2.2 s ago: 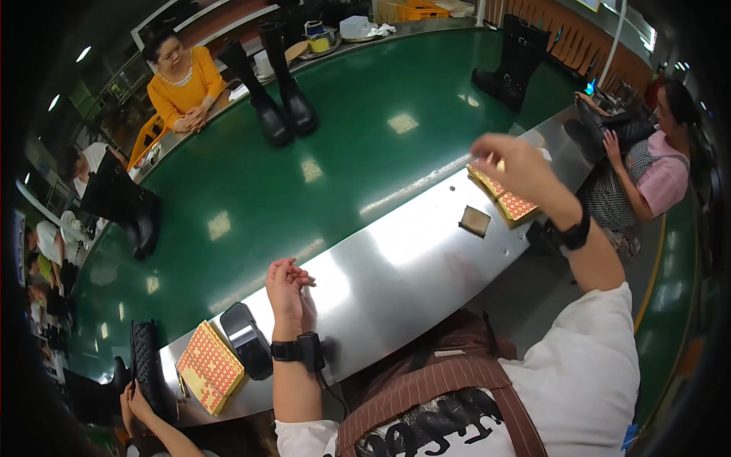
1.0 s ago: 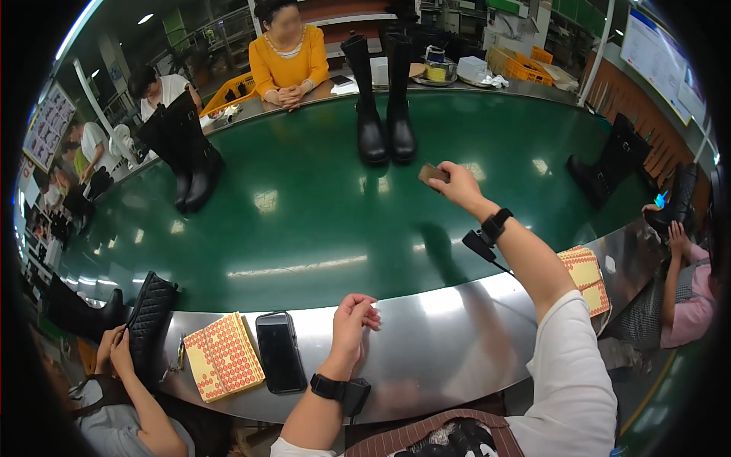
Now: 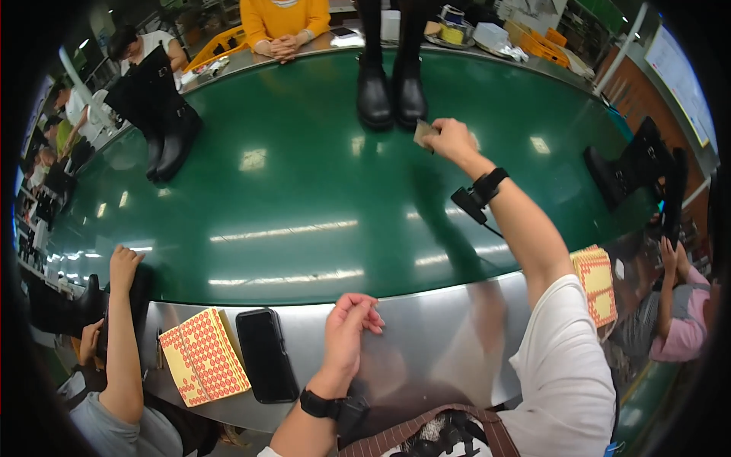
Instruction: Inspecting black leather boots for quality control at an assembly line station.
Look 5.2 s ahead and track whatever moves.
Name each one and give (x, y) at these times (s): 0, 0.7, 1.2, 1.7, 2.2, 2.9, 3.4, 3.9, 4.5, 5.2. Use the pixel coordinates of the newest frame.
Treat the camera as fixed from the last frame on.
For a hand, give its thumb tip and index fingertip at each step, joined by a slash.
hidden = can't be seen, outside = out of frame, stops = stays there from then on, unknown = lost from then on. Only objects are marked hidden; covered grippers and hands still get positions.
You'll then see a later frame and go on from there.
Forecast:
small brown rubber eraser block: (426, 135) (502, 175) (374, 118) (394, 103) (389, 116) (383, 113) (387, 110) (423, 112) (558, 301) (572, 298)
left hand: (364, 301)/(371, 302) (361, 289)/(368, 291) (376, 302)/(382, 304) (380, 306)/(387, 306) (381, 305)/(387, 307) (384, 306)/(390, 307) (383, 306)/(388, 308) (381, 303)/(386, 304) (369, 290)/(374, 292) (368, 288)/(372, 289)
right hand: (426, 140)/(432, 130) (506, 177)/(509, 168) (381, 120)/(385, 113) (398, 107)/(406, 102) (394, 120)/(401, 113) (388, 119)/(389, 116) (388, 118)/(391, 114) (434, 116)/(439, 112) (559, 299)/(567, 281) (515, 305)/(515, 295)

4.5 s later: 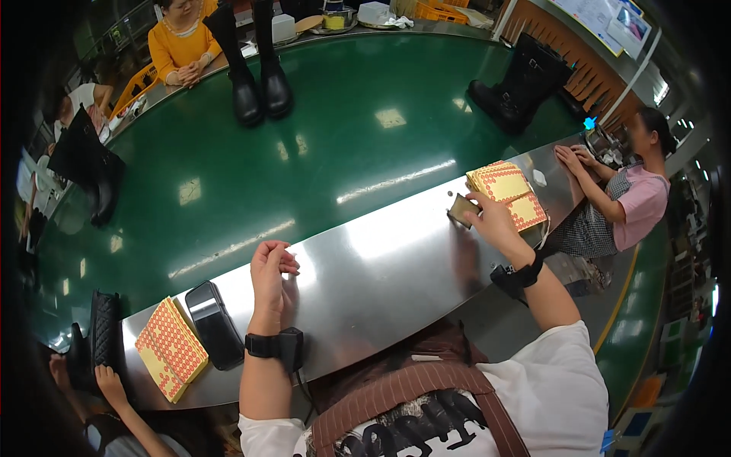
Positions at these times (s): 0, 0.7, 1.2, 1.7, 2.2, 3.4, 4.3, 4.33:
small brown rubber eraser block: (463, 211) (476, 204) stops
left hand: (280, 243)/(286, 245) (281, 243)/(285, 245) (276, 241)/(281, 243) (275, 242)/(280, 242) (283, 238)/(287, 239) (340, 220)/(367, 220) (336, 226)/(353, 228) (337, 226)/(355, 227)
right hand: (467, 211)/(469, 193) (407, 219)/(408, 212) (390, 193)/(386, 198) (349, 184)/(342, 195) (349, 194)/(345, 204) (340, 230)/(341, 255) stops

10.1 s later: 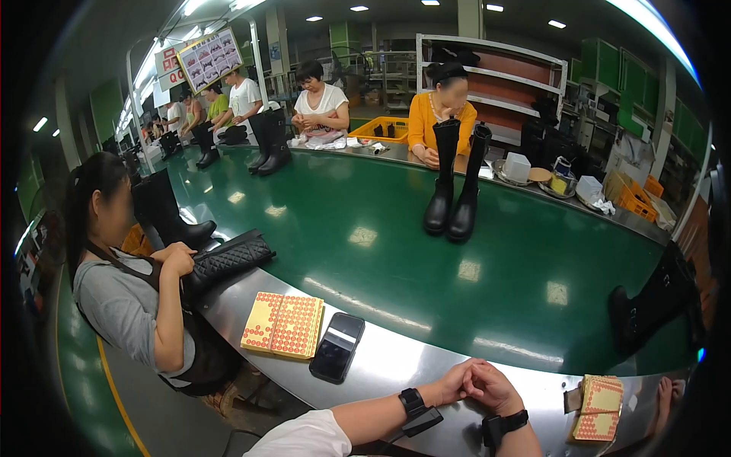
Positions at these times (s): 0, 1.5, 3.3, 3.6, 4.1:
right hand: (476, 363)/(467, 380) (476, 364)/(466, 380) (472, 367)/(461, 381) (468, 367)/(458, 380) (460, 365)/(453, 380)

